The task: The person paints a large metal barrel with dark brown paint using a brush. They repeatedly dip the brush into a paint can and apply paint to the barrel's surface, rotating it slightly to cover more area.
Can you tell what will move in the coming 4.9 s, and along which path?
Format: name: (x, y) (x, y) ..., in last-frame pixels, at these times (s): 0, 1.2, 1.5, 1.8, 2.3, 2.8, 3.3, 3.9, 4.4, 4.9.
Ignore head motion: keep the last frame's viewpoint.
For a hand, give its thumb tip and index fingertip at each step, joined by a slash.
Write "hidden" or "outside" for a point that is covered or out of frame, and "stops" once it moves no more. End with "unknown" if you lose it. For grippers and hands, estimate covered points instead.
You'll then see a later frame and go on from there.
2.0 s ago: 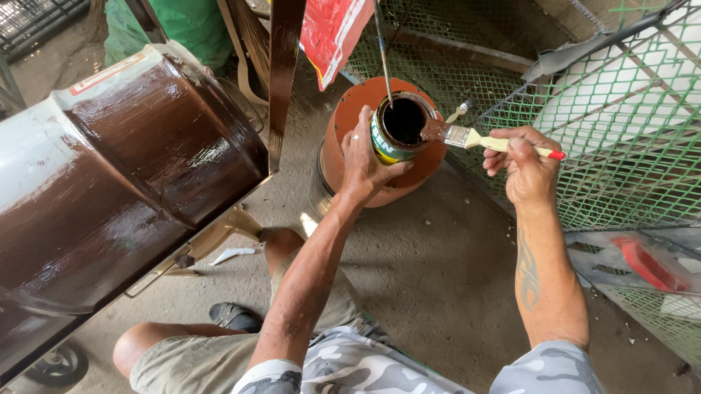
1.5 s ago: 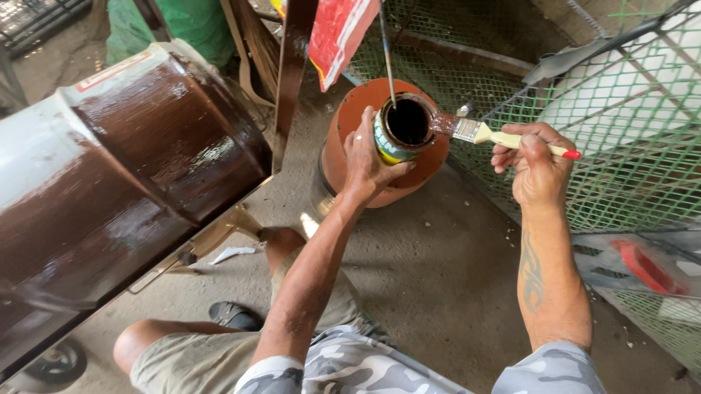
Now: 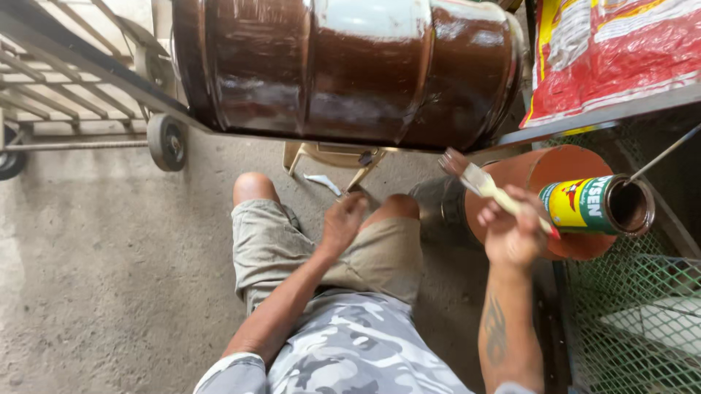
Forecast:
cream paintbrush with red tip: (496, 194) outside outside outside outside (438, 5) outside outside outside outside
left hand: (368, 206)/(367, 196) (347, 163)/(348, 157) (344, 156)/(336, 137) (312, 136)/(306, 116) (302, 58)/(303, 33) outside (255, 13)/outside (329, 145)/(324, 113) (342, 170)/(343, 142) (340, 171)/(341, 145)
right hand: (533, 215)/(518, 193) outside outside outside outside (424, 1)/(424, 4) outside outside outside outside

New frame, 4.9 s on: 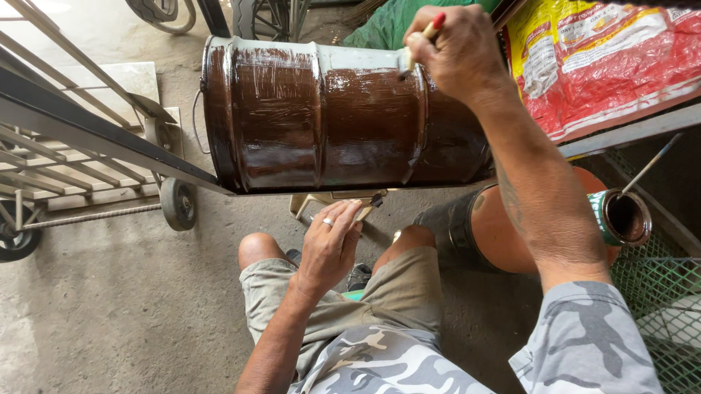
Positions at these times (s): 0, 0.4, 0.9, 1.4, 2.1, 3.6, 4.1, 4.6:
cream paintbrush with red tip: (421, 45) (372, 64) (383, 70) (429, 91) (384, 76) (414, 45) (407, 33) (358, 25)
left hand: (358, 222)/(358, 199) (338, 217)/(333, 196) (322, 227)/(316, 206) (315, 232)/(308, 214) (314, 238)/(309, 220) (316, 242)/(311, 224) stops
right hand: (408, 37)/(413, 49) (360, 48)/(365, 64) (392, 48)/(380, 62) (421, 86)/(422, 93) (388, 59)/(375, 72) (423, 21)/(410, 36) (397, 28)/(402, 37) (362, 1)/(350, 21)

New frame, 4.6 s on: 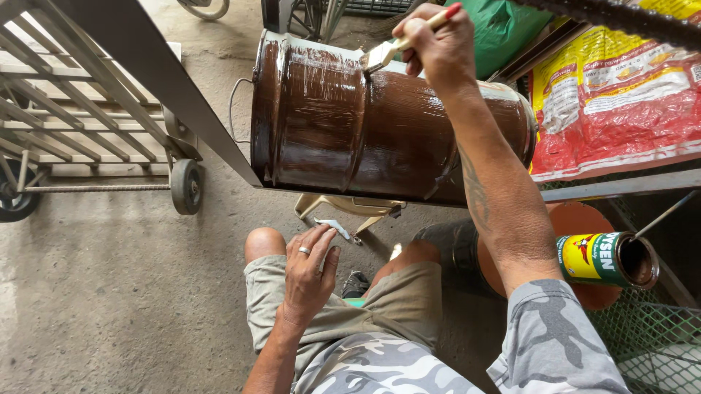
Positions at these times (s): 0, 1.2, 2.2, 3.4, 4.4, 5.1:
cream paintbrush with red tip: (406, 39) (397, 85) (485, 118) (425, 147) (395, 161) (465, 179)
right hand: (414, 17)/(399, 34) (392, 71)/(389, 83) (482, 112)/(477, 116) (436, 142)/(423, 139) (401, 160)/(392, 156) (470, 177)/(463, 174)

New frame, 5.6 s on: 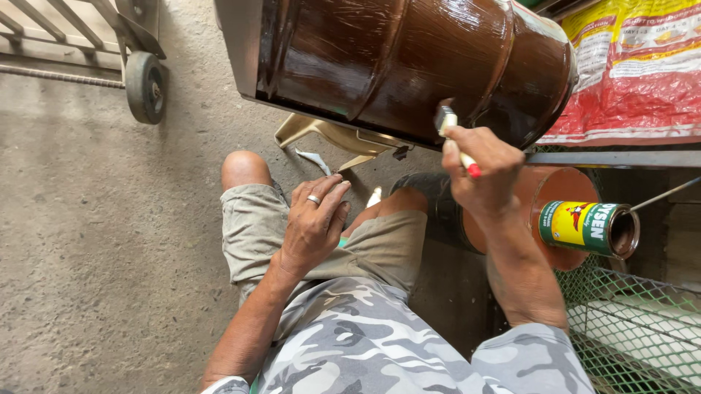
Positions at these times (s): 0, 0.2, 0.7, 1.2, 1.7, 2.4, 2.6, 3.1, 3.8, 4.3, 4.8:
cream paintbrush with red tip: (456, 136) (420, 133) (443, 137) (492, 165) (422, 146) (466, 187) (473, 190) (412, 171) (415, 167) (472, 192) (386, 170)
right hand: (452, 139)/(449, 130) (421, 134)/(415, 124) (454, 138)/(443, 129) (494, 164)/(490, 156) (416, 152)/(416, 137) (462, 195)/(465, 182) (466, 204)/(469, 190) (400, 183)/(408, 167) (409, 183)/(409, 168) (462, 206)/(467, 193) (378, 185)/(384, 170)

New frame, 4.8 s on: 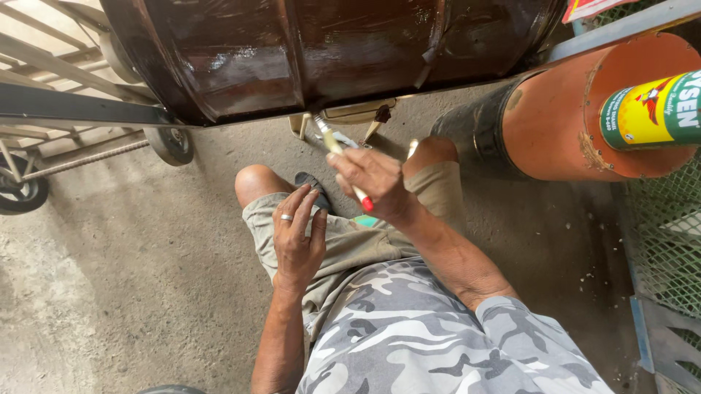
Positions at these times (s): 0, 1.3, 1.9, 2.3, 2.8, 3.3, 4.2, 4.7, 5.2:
cream paintbrush with red tip: (337, 153) (344, 137) (422, 117) (313, 133) (448, 111) (297, 125) (324, 94) (408, 41) (347, 48)
left hand: (323, 208)/(315, 189) (324, 212)/(317, 191) (326, 213)/(319, 193) (323, 213)/(315, 192) (318, 198)/(310, 177) (311, 199)/(303, 180) stops
right hand: (338, 171)/(333, 155) (348, 164)/(343, 147) (417, 141)/(417, 118) (325, 157)/(319, 138) (445, 127)/(445, 107) (308, 146)/(301, 126) (314, 112)/(310, 95) (416, 41)/(405, 29) (339, 58)/(334, 47)

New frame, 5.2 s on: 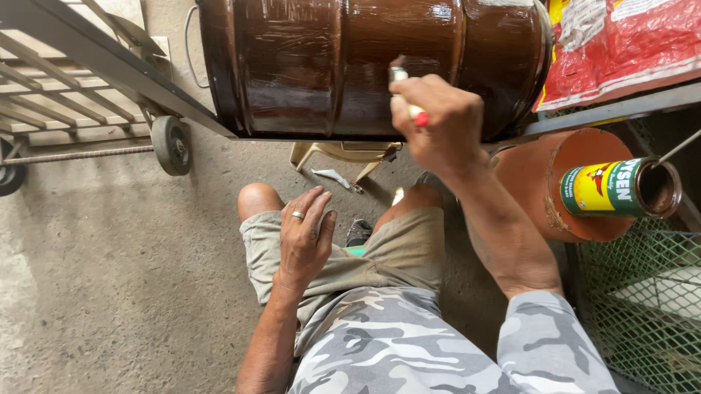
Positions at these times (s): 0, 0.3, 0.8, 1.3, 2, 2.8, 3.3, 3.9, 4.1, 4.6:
cream paintbrush with red tip: (406, 90) (376, 74) (500, 58) (368, 26) (497, 10) outside outside outside outside outside
right hand: (398, 96)/(395, 87) (381, 68)/(367, 67) (504, 48)/(489, 51) (368, 11)/(361, 26) outside/(487, 6) outside outside outside outside outside

